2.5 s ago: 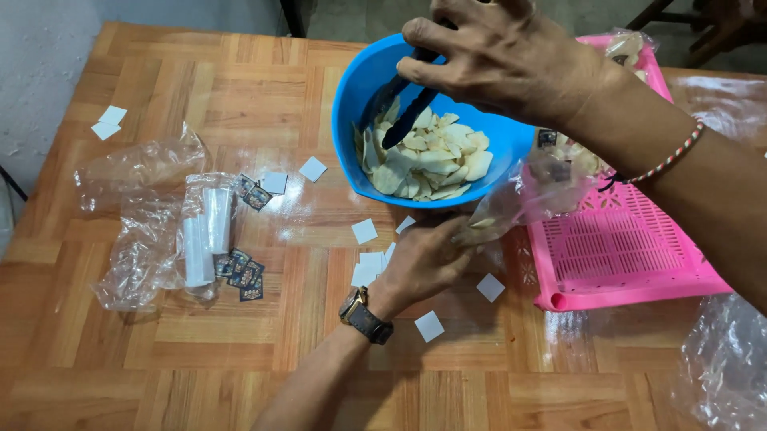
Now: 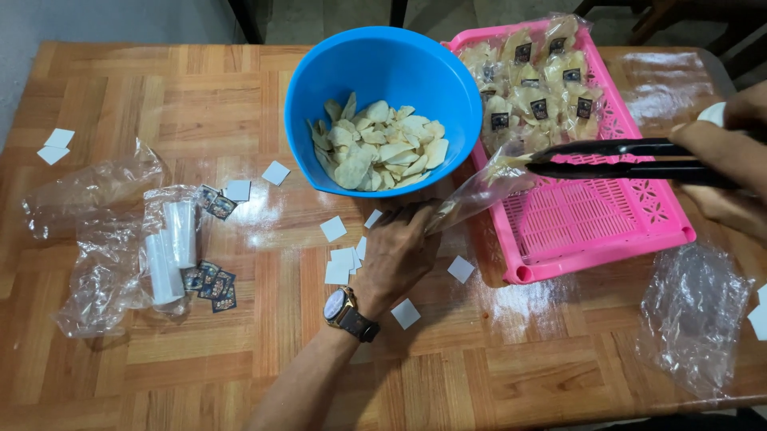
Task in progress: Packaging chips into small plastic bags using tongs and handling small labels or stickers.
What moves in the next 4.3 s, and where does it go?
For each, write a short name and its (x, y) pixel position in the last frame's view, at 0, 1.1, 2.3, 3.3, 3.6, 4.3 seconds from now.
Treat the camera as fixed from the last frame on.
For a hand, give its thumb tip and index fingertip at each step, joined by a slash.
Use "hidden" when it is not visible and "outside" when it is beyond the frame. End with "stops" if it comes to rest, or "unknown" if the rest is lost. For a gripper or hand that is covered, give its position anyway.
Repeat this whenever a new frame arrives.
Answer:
black kitchen tongs: (635, 159) (638, 108) (476, 148) (613, 92) (587, 87) (530, 95)
small clear plastic bag of chips: (479, 192) (453, 190) (443, 201) (455, 184) stops
left hand: (430, 227)/(438, 208) (438, 232)/(425, 234) (428, 233)/(409, 238) (438, 226)/(433, 217) (441, 224)/(435, 209) (443, 224)/(429, 221)
right hand: (675, 187)/(670, 132) (635, 169)/(631, 135) (514, 160)/(512, 147) (585, 129)/(565, 120) (601, 151)/(546, 109) (558, 123)/(516, 127)

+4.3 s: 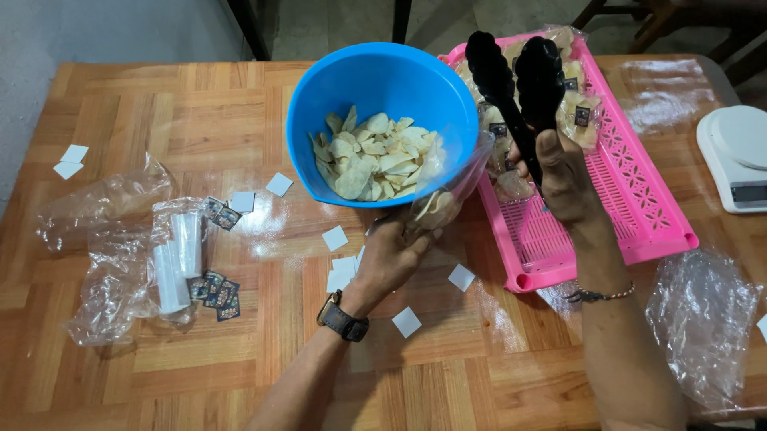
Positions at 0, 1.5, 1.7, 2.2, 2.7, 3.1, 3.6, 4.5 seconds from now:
black kitchen tongs: (524, 105) (400, 93) (420, 90) (580, 44) (626, 107) (548, 163) (499, 185) (602, 67)
small clear plastic bag of chips: (449, 192) (454, 194) (453, 194) (449, 191) (459, 194) (468, 206) (472, 214) (451, 202)
pale chip: hidden hidden (357, 125) (468, 80) (493, 157) (475, 196) hidden hidden
left hand: (441, 232)/(427, 229) (434, 239)/(422, 240) (435, 237)/(426, 235) (434, 234)/(420, 239) (433, 237)/(417, 241) (427, 244)/(435, 219) (427, 245)/(441, 213) (446, 253)/(450, 238)
right hand: (551, 132)/(511, 137) (410, 97)/(409, 70) (434, 96)/(430, 64) (604, 53)/(592, 79) (656, 127)/(659, 79) (639, 106)/(627, 113) (574, 153)/(583, 173) (584, 93)/(622, 21)

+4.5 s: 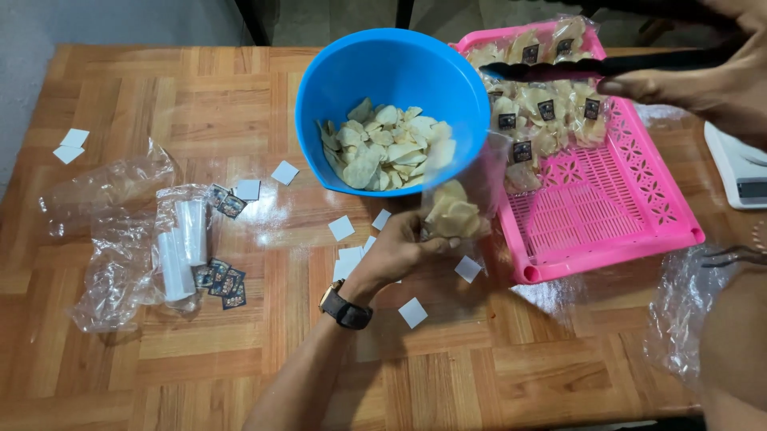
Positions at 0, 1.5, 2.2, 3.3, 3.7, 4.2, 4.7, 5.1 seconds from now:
black kitchen tongs: (623, 54) (403, 113) (441, 92) (577, 141) (582, 157) (579, 153) (461, 84) (400, 123)
small clear plastic bag of chips: (461, 192) (469, 189) (469, 184) (471, 196) (480, 199) (482, 197) (475, 209) (475, 208)
pale chip: hidden hidden (368, 111) (464, 184) (485, 199) hidden hidden hidden
left hand: (456, 243)/(459, 228) (457, 237)/(459, 225) (456, 233)/(453, 230) (447, 239)/(460, 219) (449, 240)/(458, 220) (445, 240)/(459, 218) (460, 251)/(471, 233) (463, 248)/(476, 227)
right hand: (604, 81)/(646, 6) (413, 130)/(420, 94) (453, 109)/(461, 84) (600, 163)/(592, 121) (605, 180)/(606, 125) (597, 193)/(599, 105) (445, 134)/(479, 57) (402, 136)/(428, 82)

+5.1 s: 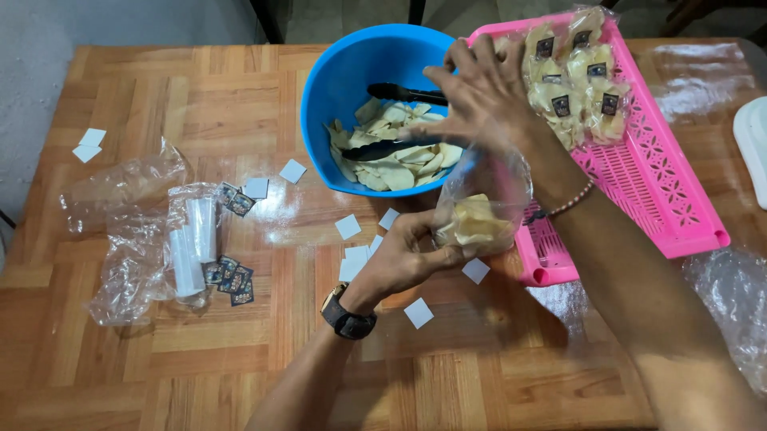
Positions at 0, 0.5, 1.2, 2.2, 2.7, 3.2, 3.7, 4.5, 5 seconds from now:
black kitchen tongs: (407, 122) (435, 119) stops
small clear plastic bag of chips: (482, 210) (535, 162) (529, 181) (528, 202) (532, 168) (533, 164) (546, 201) (537, 213) (515, 204)
left hand: (469, 251)/(483, 229) (494, 224)/(507, 194) (502, 235)/(502, 220) (517, 241)/(523, 228) (512, 222)/(520, 215) (508, 215)/(497, 223) (514, 245)/(537, 211) (497, 189)/(506, 216) (475, 185)/(480, 195)
right hand: (409, 135)/(436, 79) (581, 173)/(608, 103) (562, 181)/(586, 164) (542, 173)/(540, 130) (571, 130)/(568, 162) (613, 104)/(680, 57) (538, 150)/(563, 127) (525, 176)/(516, 144) (493, 176)/(498, 148)

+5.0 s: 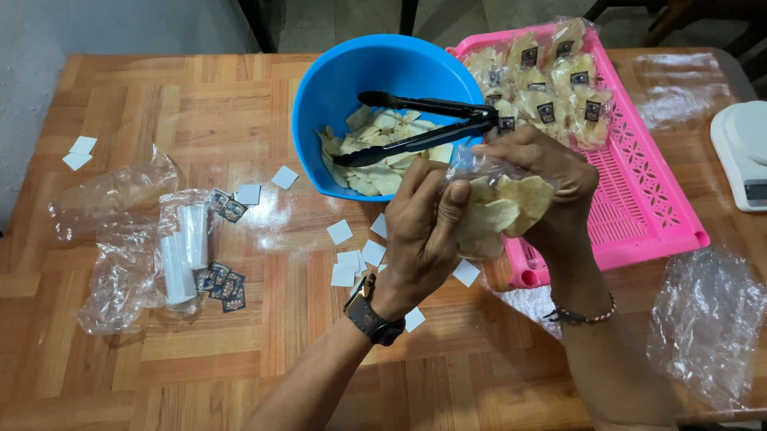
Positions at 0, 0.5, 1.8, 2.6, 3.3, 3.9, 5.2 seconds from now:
small clear plastic bag of chips: (497, 206) (471, 193) (472, 171) (475, 319) (460, 310) (466, 310) (466, 310)
small black label sticker: (232, 210) (232, 210) (232, 210) (232, 210) (232, 210) (227, 211) (470, 182)
left hand: (459, 187)/(465, 198) (423, 168)/(441, 167) (434, 157)/(420, 138) (202, 260)/(198, 254) (233, 279)/(217, 260) (233, 219)/(224, 202) (452, 189)/(438, 188)
right hand: (478, 179)/(481, 153) (446, 203)/(451, 187) (466, 189)/(464, 188) (477, 319)/(465, 313) (468, 305)/(483, 308) (502, 330)/(514, 291) (483, 176)/(496, 146)

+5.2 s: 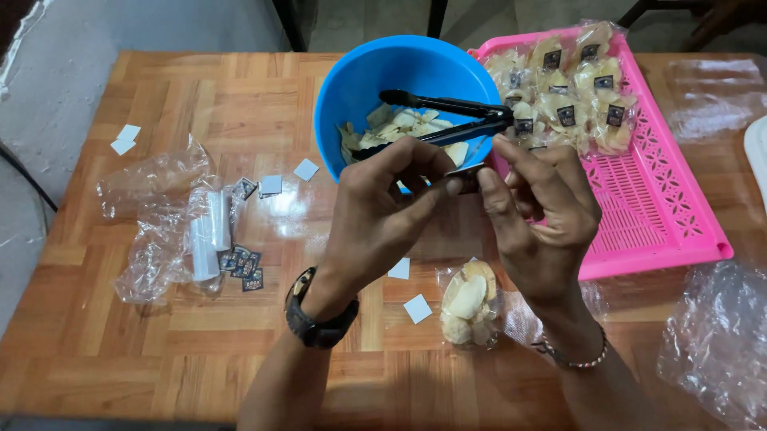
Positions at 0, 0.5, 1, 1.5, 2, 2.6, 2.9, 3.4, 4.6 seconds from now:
small black label sticker: (467, 176) (462, 162) (471, 173) (471, 177) (470, 186) (514, 198) (488, 263) (473, 300) (471, 302)
white square sticker backing paper: hidden hidden hidden hidden (476, 172) (422, 198) (371, 265) (358, 276) (359, 276)
left hand: (454, 184)/(441, 182) (458, 169)/(446, 168) (468, 179)/(457, 171) (474, 186)/(481, 167) (460, 165)/(474, 166) (418, 196)/(432, 178) (369, 263)/(381, 256) (356, 273)/(367, 269) (352, 273)/(368, 269)
right hand: (487, 174)/(501, 145) (476, 176)/(489, 154) (486, 175)/(494, 164) (488, 176)/(496, 171) (486, 184)/(495, 177) (537, 202)/(540, 199) (504, 267)/(502, 266) (483, 300)/(482, 298) (482, 307)/(482, 301)

